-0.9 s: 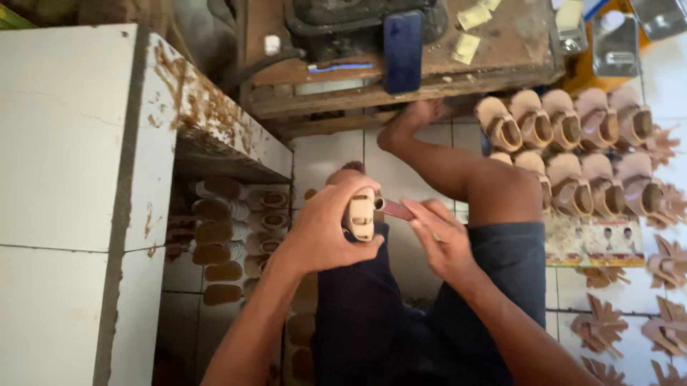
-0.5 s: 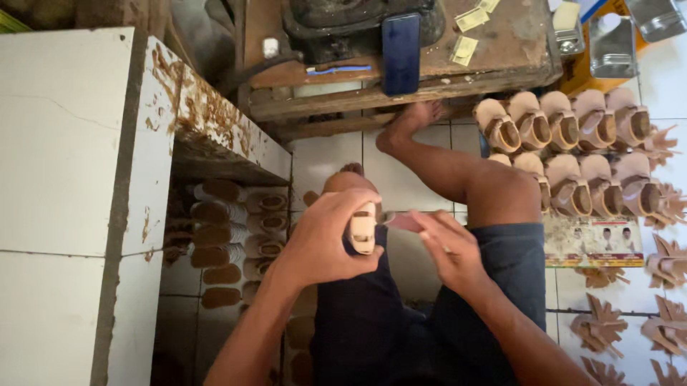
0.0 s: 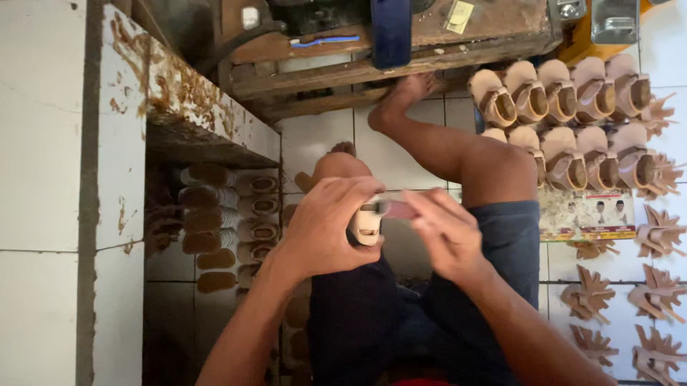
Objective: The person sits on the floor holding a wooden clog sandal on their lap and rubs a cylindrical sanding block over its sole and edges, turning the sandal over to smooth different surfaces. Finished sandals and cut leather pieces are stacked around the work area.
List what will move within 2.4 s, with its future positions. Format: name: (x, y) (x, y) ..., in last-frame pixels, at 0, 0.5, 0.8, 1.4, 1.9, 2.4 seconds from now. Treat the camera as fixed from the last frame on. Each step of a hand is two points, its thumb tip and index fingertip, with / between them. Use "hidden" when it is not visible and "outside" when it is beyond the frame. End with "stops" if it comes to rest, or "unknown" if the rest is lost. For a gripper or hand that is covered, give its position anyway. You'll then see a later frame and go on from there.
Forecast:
tan strappy sandal: (367, 223) (362, 213) (432, 253) (362, 202) (366, 207) (369, 210)
reddish hand tool with a round metal tip: (401, 209) (385, 211) (400, 167) (414, 196) (412, 238) (399, 248)
left hand: (376, 239)/(377, 187) (375, 233)/(374, 179) (430, 272)/(440, 220) (350, 175)/(362, 166) (352, 175)/(364, 171) (354, 183)/(372, 177)
right hand: (416, 217)/(407, 193) (406, 223)/(399, 201) (403, 205)/(395, 188) (424, 214)/(420, 182) (424, 239)/(419, 218) (415, 248)/(411, 227)

